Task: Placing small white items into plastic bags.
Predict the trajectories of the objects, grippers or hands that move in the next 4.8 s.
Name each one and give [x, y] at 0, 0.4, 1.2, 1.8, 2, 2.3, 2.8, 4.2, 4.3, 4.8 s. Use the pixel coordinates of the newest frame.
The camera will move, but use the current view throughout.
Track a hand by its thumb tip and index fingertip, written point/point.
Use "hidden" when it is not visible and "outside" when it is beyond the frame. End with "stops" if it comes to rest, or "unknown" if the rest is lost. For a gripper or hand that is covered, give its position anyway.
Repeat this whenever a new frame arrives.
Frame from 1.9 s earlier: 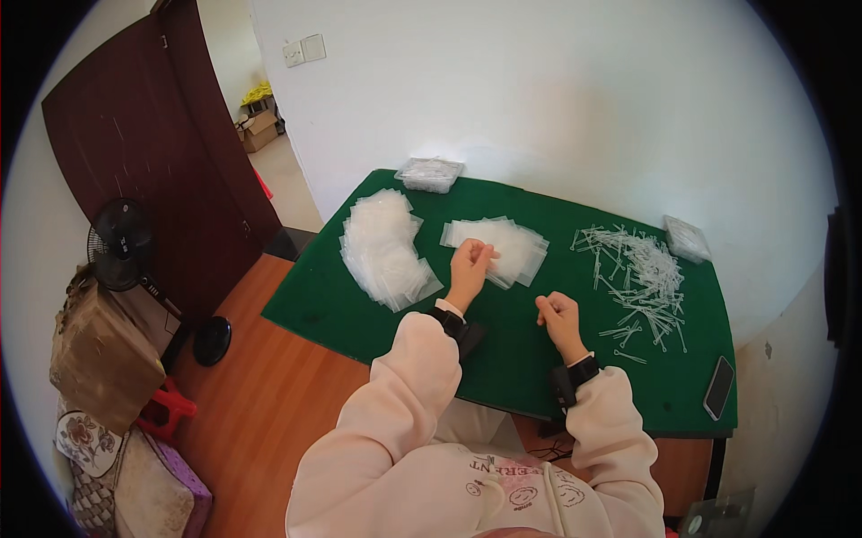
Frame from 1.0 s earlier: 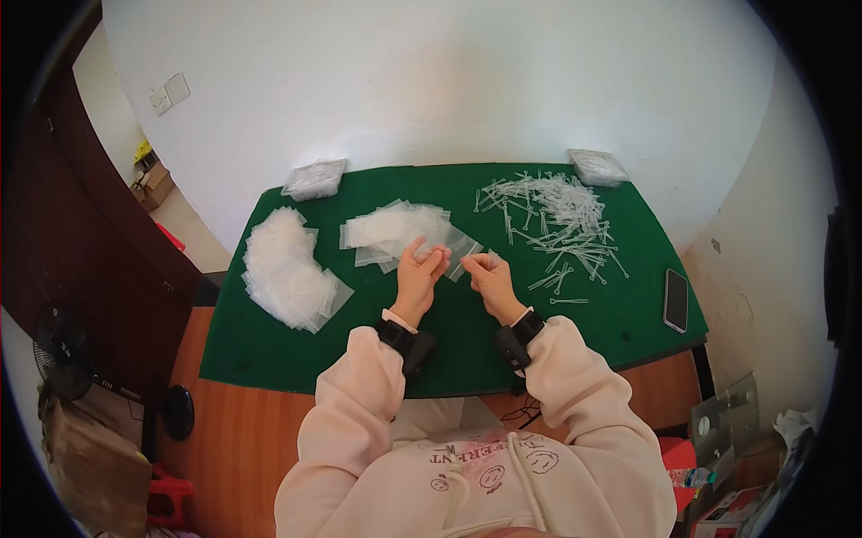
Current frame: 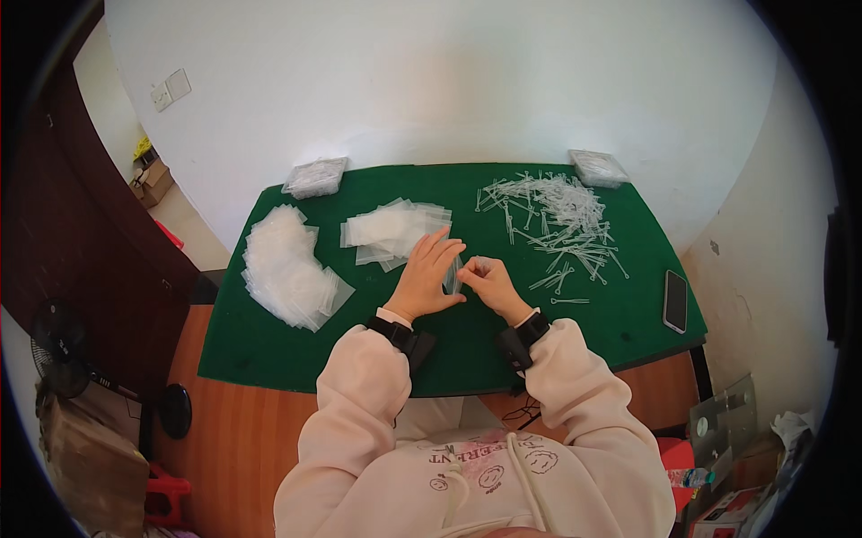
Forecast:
clear zip bag: [453, 272] [457, 276] [470, 265] [464, 259] [460, 256] [473, 270] [465, 275] [463, 293] [462, 292] [458, 277]
left hand: [460, 297]/[464, 247] [466, 300]/[469, 245] [462, 278]/[469, 254] [451, 266]/[454, 259] [449, 269]/[453, 258] [465, 281]/[477, 257] [471, 288]/[466, 258] [468, 308]/[469, 282] [468, 305]/[468, 281] [471, 288]/[466, 262]
right hand: [458, 273]/[463, 279] [468, 263]/[464, 266] [468, 270]/[476, 270] [479, 266]/[485, 265] [478, 264]/[482, 258] [476, 263]/[473, 256] [490, 248]/[484, 250] [512, 241]/[498, 256] [507, 239]/[495, 257] [515, 239]/[502, 253]

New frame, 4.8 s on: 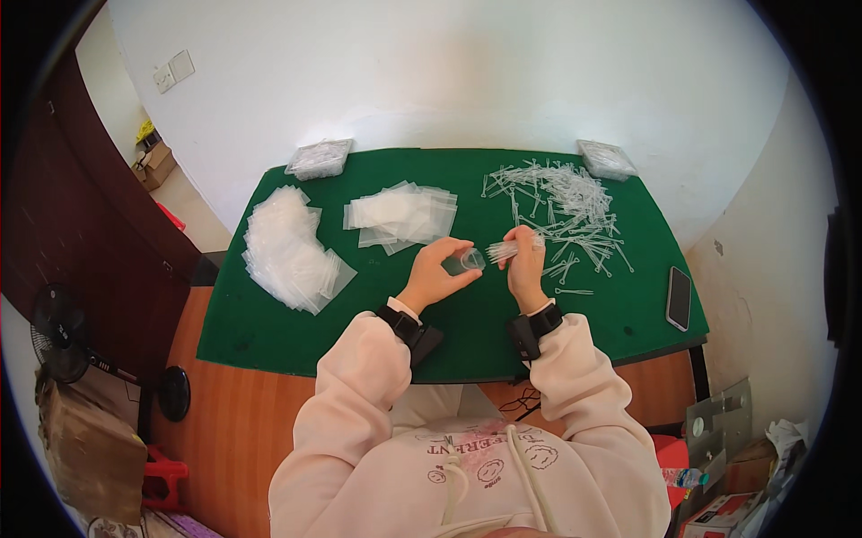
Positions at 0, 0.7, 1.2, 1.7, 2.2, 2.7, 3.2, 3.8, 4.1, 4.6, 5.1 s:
clear zip bag: [463, 262] [472, 271] [461, 256] [467, 244] [464, 247] [471, 252] [462, 248] [461, 267] [461, 273] [453, 299] [455, 291]
bundle of small white plastic pins: [510, 247] [485, 260] [462, 250] [467, 252] [463, 255] [469, 259] [462, 257] [462, 277] [461, 278] [453, 302] [455, 296]
left hand: [476, 274]/[471, 248] [484, 285]/[480, 254] [471, 262]/[456, 230] [462, 251]/[452, 233] [461, 252]/[460, 246] [465, 256]/[463, 247] [458, 253]/[458, 249] [463, 257]/[467, 256] [455, 248]/[460, 252] [461, 264]/[461, 270] [453, 255]/[452, 261]
right hand: [522, 226]/[508, 240] [485, 244]/[482, 246] [490, 241]/[477, 236] [471, 254]/[472, 251] [466, 266]/[467, 258] [475, 253]/[477, 249] [471, 258]/[474, 257] [477, 248]/[478, 254] [480, 249]/[480, 256] [467, 268]/[471, 272] [472, 265]/[476, 270]

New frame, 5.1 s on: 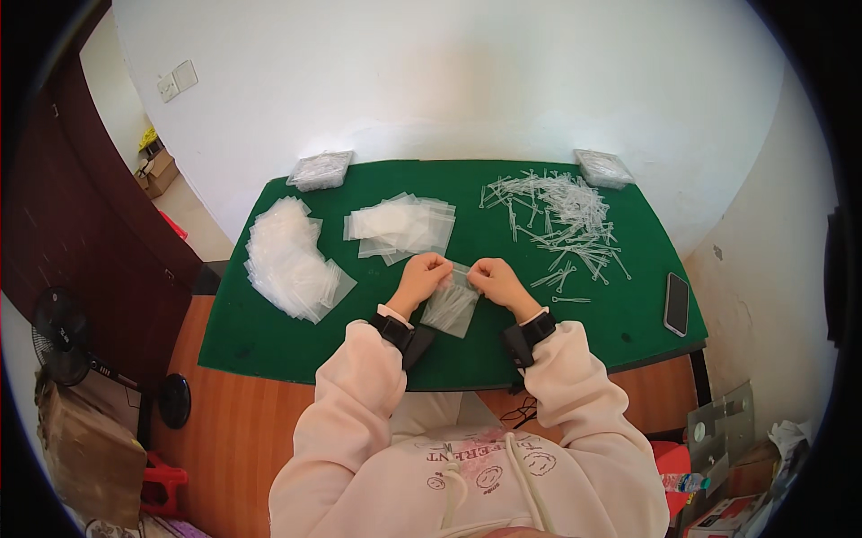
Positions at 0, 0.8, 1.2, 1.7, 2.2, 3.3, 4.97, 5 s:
clear zip bag: [453, 301] [468, 301] [461, 317] [459, 301] [468, 298] [461, 309] [472, 285] [473, 281]
bundle of small white plastic pins: [453, 307] [468, 305] [460, 320] [459, 305] [467, 303] [461, 313] [472, 292] [473, 288]
left hand: [451, 266]/[450, 272] [458, 276]/[458, 268] [461, 287]/[456, 291] [445, 275]/[443, 281] [449, 275]/[444, 275] [458, 285]/[458, 284] [440, 267]/[438, 268] [437, 266]/[436, 267]
right hand: [469, 276]/[473, 281] [470, 264]/[466, 273] [462, 276]/[464, 280] [471, 270]/[475, 273] [477, 272]/[480, 272] [472, 261]/[471, 267] [486, 256]/[485, 261] [486, 255]/[485, 260]

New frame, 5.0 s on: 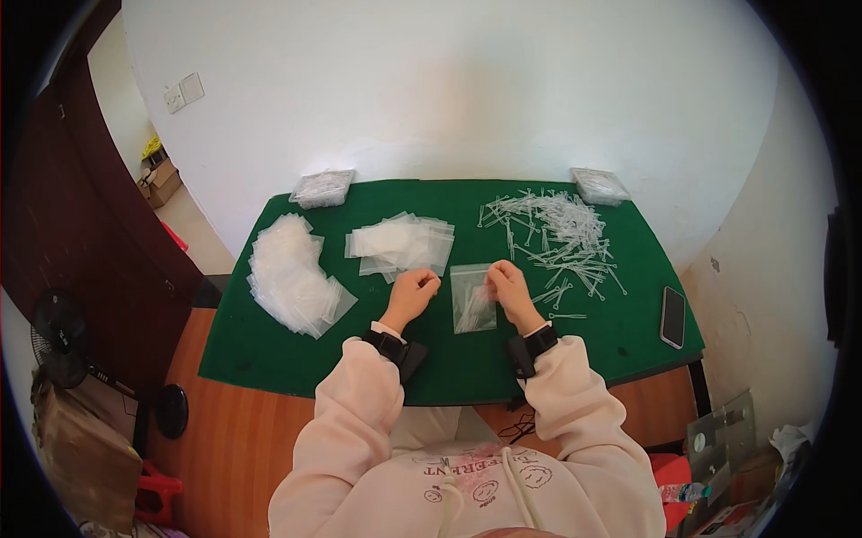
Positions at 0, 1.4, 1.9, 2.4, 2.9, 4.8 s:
clear zip bag: [473, 299] [469, 323] [468, 324] [459, 316] [344, 304] [344, 304]
bundle of small white plastic pins: [473, 305] [467, 326] [467, 327] [460, 322] hidden hidden
left hand: [438, 284]/[437, 285] [454, 296]/[450, 295] [454, 298]/[449, 297] [436, 299]/[430, 299] [317, 331]/[320, 329] [465, 308]/[466, 304]
right hand: [486, 273]/[485, 278] [470, 287]/[474, 290] [470, 294]/[475, 294] [485, 279]/[486, 281] [478, 283]/[479, 286] [500, 302]/[518, 282]

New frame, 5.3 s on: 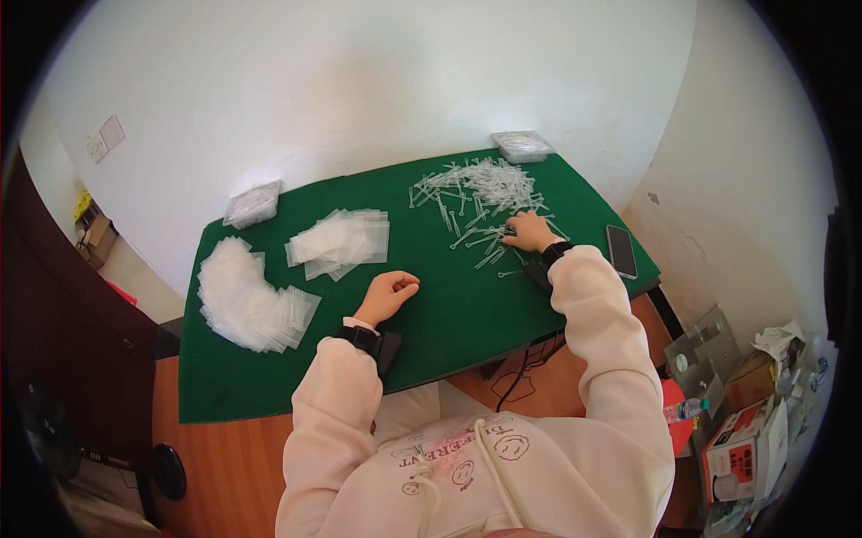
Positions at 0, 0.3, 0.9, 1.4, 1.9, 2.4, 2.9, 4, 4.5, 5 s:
small bunch of white plastic loop pins: [517, 229] [516, 230] [513, 237] [483, 239] [478, 263] [476, 271] [444, 288] [424, 290] stops
right hand: [510, 243]/[515, 225] [503, 234]/[503, 216] [508, 236]/[510, 233] [484, 240]/[481, 240] [520, 248]/[517, 232] [482, 291]/[481, 258] [448, 322]/[432, 283] [457, 279]/[469, 245] [449, 271]/[447, 239] [460, 248]/[458, 225]

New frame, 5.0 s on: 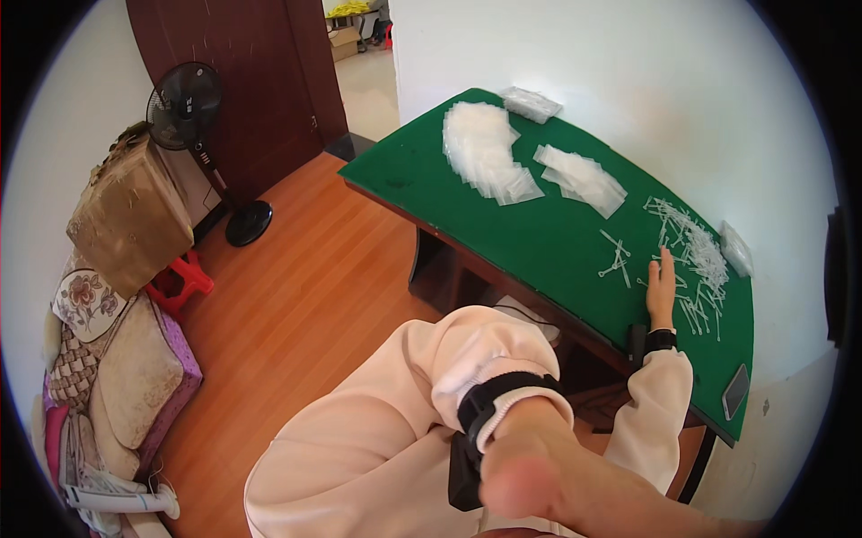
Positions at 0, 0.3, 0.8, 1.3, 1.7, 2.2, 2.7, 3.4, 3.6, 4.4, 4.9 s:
left hand: [561, 409]/[503, 401] [464, 411]/[421, 383] [386, 384]/[407, 344] [444, 427]/[683, 434] [541, 401]/[657, 452] [570, 248]/[584, 235] [620, 319]/[642, 318] [610, 364]/[633, 395] [626, 378]/[641, 423] [662, 414]/[665, 430] [678, 424]/[699, 453]

